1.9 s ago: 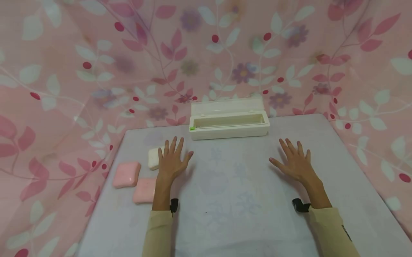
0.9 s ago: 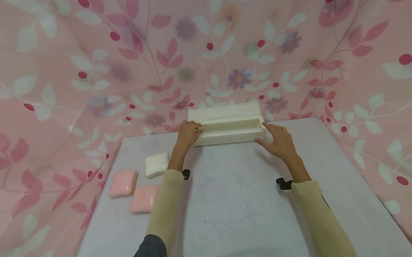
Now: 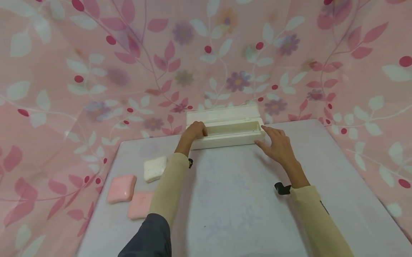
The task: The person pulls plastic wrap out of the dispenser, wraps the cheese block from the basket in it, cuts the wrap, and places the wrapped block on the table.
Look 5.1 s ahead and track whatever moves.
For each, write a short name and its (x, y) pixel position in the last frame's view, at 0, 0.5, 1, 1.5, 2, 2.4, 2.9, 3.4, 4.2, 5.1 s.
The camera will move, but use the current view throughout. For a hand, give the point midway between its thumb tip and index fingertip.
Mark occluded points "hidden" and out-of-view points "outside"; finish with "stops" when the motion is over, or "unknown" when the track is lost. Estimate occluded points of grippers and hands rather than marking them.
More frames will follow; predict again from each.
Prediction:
right hand: (258, 135) (259, 136) (258, 136) (257, 137) (256, 137) (256, 137) (256, 138) (256, 139) (256, 138) (245, 128)

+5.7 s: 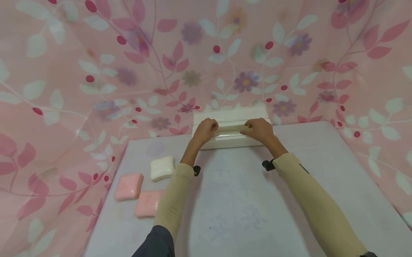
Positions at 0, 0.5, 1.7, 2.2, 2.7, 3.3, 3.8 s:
clear plastic wrap sheet: (230, 133) (233, 132) (234, 126) (234, 127) (234, 126) (233, 124) (233, 120)
left hand: (216, 129) (215, 127) (211, 120) (208, 128) (203, 123) (200, 119) (196, 109)
right hand: (242, 129) (252, 128) (256, 123) (258, 122) (260, 120) (263, 116) (267, 107)

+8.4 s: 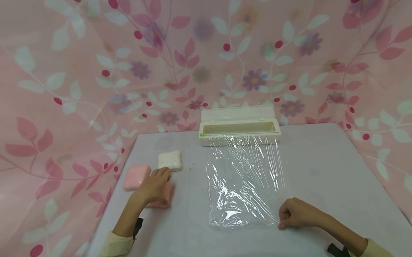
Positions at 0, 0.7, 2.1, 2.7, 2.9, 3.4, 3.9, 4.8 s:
pink rectangular block: (159, 195) (162, 193) (247, 187) stops
clear plastic wrap sheet: (245, 183) (245, 184) (245, 183) (245, 183) (246, 183) (246, 182) (245, 173) (244, 171)
left hand: (166, 191) (163, 191) (253, 190) (241, 204) (229, 226) (216, 221) (214, 195) (215, 185)
right hand: (282, 228) (282, 228) (283, 229) (282, 228) (282, 228) (283, 228) (281, 196) (273, 181)

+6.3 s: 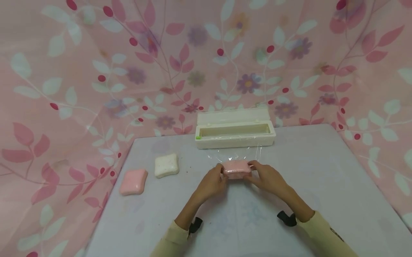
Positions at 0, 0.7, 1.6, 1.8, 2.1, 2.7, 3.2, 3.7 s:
pink rectangular block: (236, 169) (233, 152) (232, 151) stops
clear plastic wrap sheet: (236, 160) (233, 150) (232, 150) stops
left hand: (225, 175) (221, 148) (215, 144) (204, 142) (199, 137) stops
right hand: (245, 172) (240, 152) (239, 145) (237, 138) (219, 135) (205, 134) (197, 135) (197, 137)

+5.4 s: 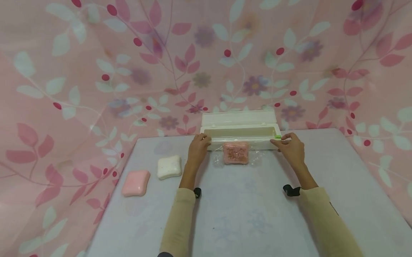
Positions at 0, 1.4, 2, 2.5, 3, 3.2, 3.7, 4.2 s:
pink rectangular block: (236, 153) (236, 153) (236, 153) (236, 156) (237, 158) (238, 160) (237, 187) (239, 204)
clear plastic wrap sheet: (236, 153) (236, 154) (236, 155) (236, 156) (237, 158) (238, 160) (237, 187) (239, 204)
left hand: (209, 142) (212, 154) (219, 152) (222, 158) (219, 155) (220, 156) (229, 169) (237, 184)
right hand: (277, 140) (263, 150) (252, 157) (251, 160) (252, 162) (252, 167) (245, 204) (237, 225)

